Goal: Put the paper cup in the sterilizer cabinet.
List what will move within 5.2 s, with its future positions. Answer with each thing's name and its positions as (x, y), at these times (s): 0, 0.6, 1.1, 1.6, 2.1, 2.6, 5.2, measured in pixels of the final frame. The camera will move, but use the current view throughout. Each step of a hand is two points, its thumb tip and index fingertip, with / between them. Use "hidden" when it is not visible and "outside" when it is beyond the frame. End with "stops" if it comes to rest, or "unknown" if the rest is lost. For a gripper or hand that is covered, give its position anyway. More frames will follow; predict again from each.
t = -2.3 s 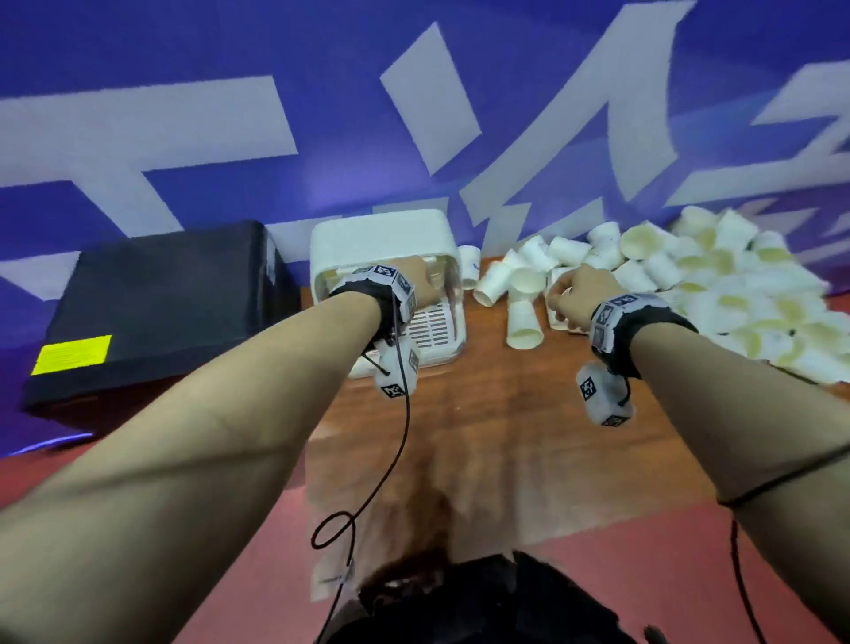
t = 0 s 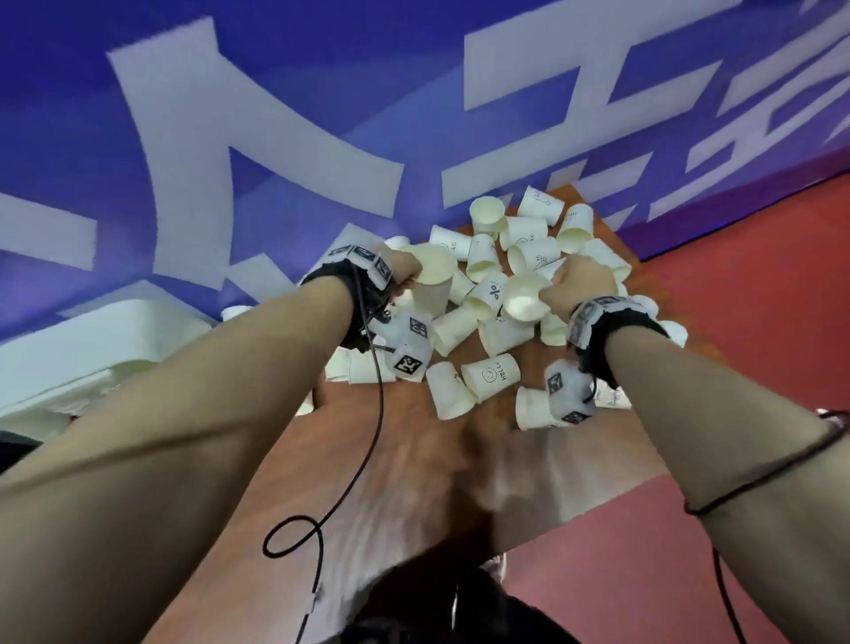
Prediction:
white paper cup: (432, 276) outside outside outside outside (36, 457) hidden
white paper cup with small print: (526, 297) (197, 145) outside outside (14, 443) (112, 447) hidden
paper cup with deer print: (611, 394) (611, 394) hidden hidden hidden hidden (589, 406)
left hand: (408, 276)/(410, 278) outside outside outside outside (16, 467)/(26, 484) (528, 408)/(521, 413)
right hand: (550, 295)/(557, 288) (212, 76)/(214, 89) outside outside (33, 423)/(39, 426) (133, 434)/(124, 434) (587, 414)/(614, 402)

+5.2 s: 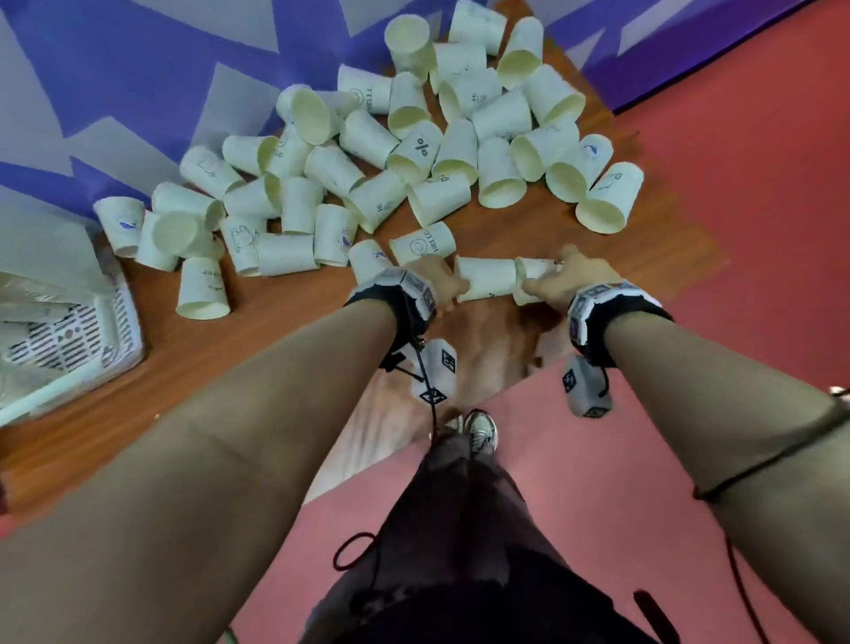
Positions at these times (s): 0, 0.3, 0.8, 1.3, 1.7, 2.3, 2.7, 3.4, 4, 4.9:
white paper cup with doodle: (486, 276) (489, 275) (439, 215) outside outside outside outside outside hidden hidden
paper cup with deer print: (535, 277) (532, 279) (545, 243) outside outside outside outside outside outside hidden
left hand: (464, 283)/(455, 289) (477, 284)/(465, 287) (418, 202)/(410, 194) outside unknown
right hand: (527, 282)/(558, 268) (516, 279)/(554, 267) (580, 218)/(596, 224) outside unknown

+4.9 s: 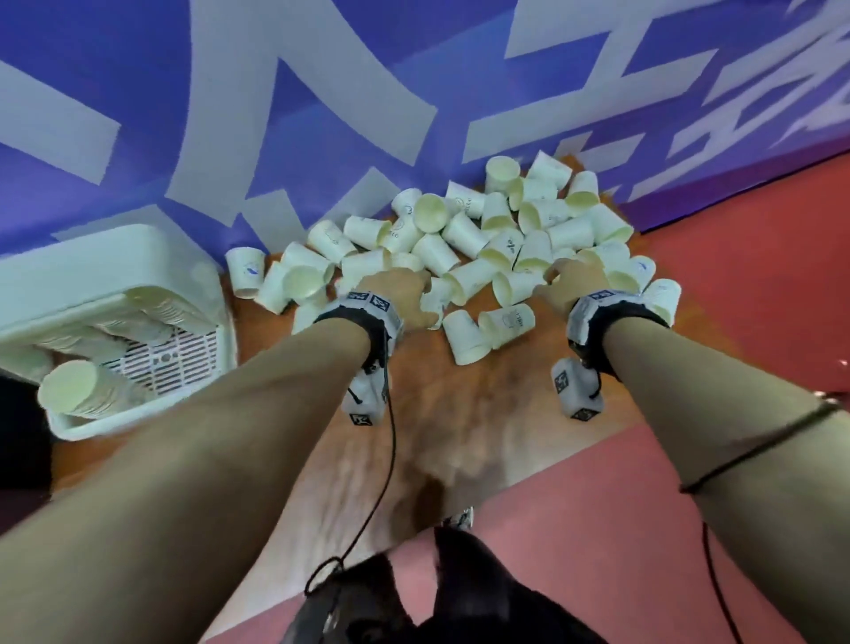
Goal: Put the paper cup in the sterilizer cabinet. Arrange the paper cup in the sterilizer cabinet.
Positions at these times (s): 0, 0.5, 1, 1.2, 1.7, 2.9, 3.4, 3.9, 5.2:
white paper cup with dark logo: (465, 336) (469, 338) (434, 323) (372, 253) outside (46, 384) (78, 383) (77, 383) hidden
paper cup with HELLO smiley: (506, 324) (512, 325) (501, 318) (458, 252) (136, 201) (159, 365) (183, 362) (172, 371) (166, 361)
stack of nested paper cups: (90, 390) (90, 390) (90, 390) (90, 390) (90, 390) (90, 390) (90, 390) (90, 390) (69, 387)
left hand: (439, 312)/(426, 286) (469, 363)/(476, 331) (420, 294)/(411, 294) (338, 229)/(348, 225) outside outside (26, 380)/(15, 408) (48, 413)/(41, 408) (43, 429)/(56, 394)
right hand: (539, 289)/(550, 284) (502, 346)/(507, 308) (518, 301)/(519, 293) (486, 216)/(488, 228) (123, 129)/(139, 154) (167, 349)/(173, 352) (190, 350)/(198, 349) (192, 358)/(186, 367) (85, 398)/(102, 393)

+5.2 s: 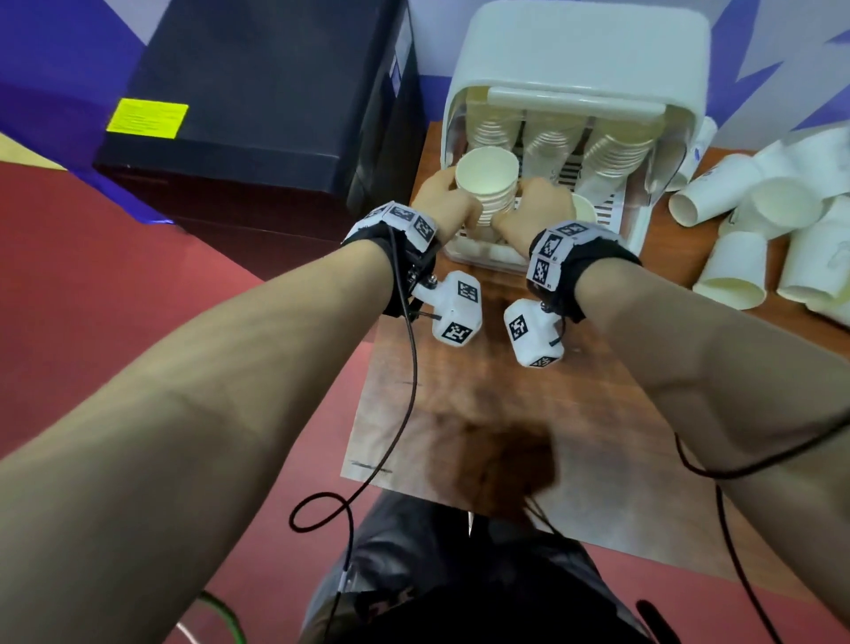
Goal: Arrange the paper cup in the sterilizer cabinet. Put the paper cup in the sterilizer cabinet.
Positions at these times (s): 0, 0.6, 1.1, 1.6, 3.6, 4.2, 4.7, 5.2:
stack of nested paper cups: (486, 189) (487, 167) (488, 164) (482, 169) (484, 177) (484, 177) (484, 177) hidden
paper cup with blue logo: hidden hidden hidden hidden outside outside outside (740, 219)
left hand: (475, 222)/(484, 189) (476, 210)/(478, 195) (473, 212)/(477, 180) (453, 193)/(452, 175) outside outside outside (704, 191)/(669, 200)
right hand: (499, 210)/(505, 212) (476, 193)/(496, 174) (460, 196)/(505, 155) (497, 221)/(527, 170) outside outside outside outside

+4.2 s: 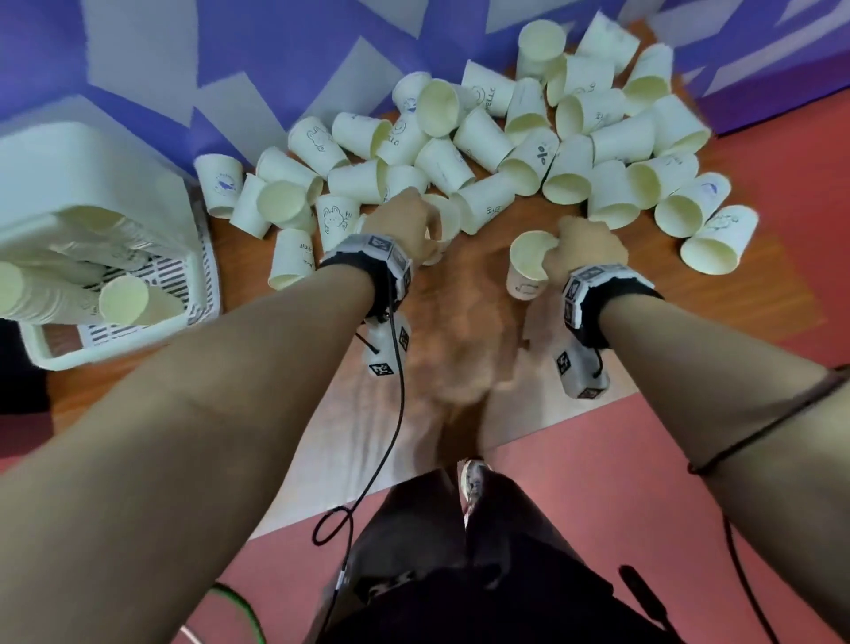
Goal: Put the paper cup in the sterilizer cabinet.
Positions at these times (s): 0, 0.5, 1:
paper cup with blue logo: (438, 223) (173, 270) outside
white paper cup with lettering: (531, 263) (345, 279) (79, 352)
left hand: (435, 236)/(426, 227) (178, 272)/(145, 276) outside
right hand: (567, 248)/(565, 253) (386, 260)/(387, 246) (121, 330)/(121, 335)

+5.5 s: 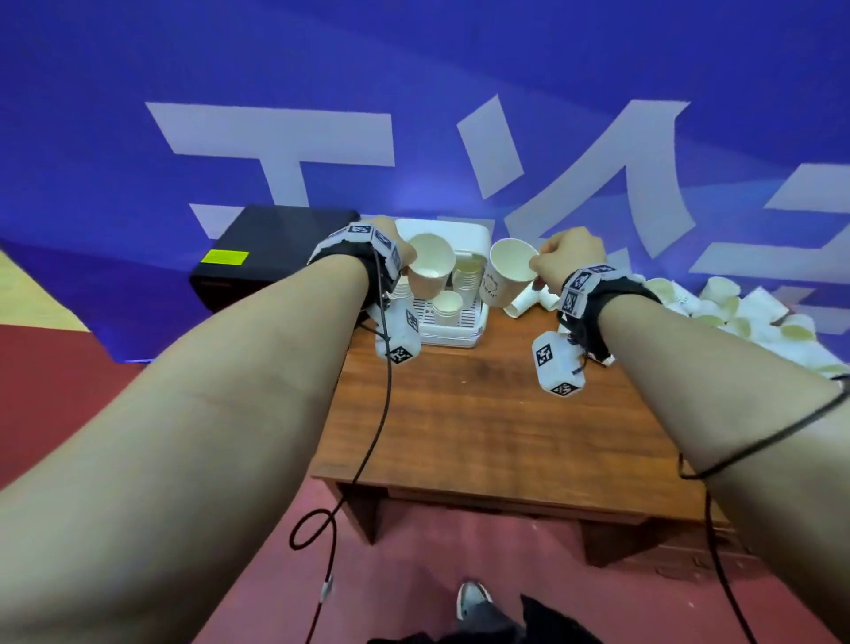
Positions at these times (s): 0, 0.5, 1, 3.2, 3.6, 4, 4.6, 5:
paper cup with black text: (507, 272) (543, 213) (502, 262) hidden hidden hidden hidden hidden
paper cup with cartoon animal: hidden hidden hidden (579, 312) (587, 311) (583, 317) (583, 319) (574, 329)
right hand: (543, 267)/(535, 272) (579, 188)/(572, 197) (525, 261)/(523, 266) (624, 342)/(623, 341) (604, 340)/(588, 324) (599, 343)/(592, 328) (599, 342)/(593, 329) (612, 342)/(618, 350)

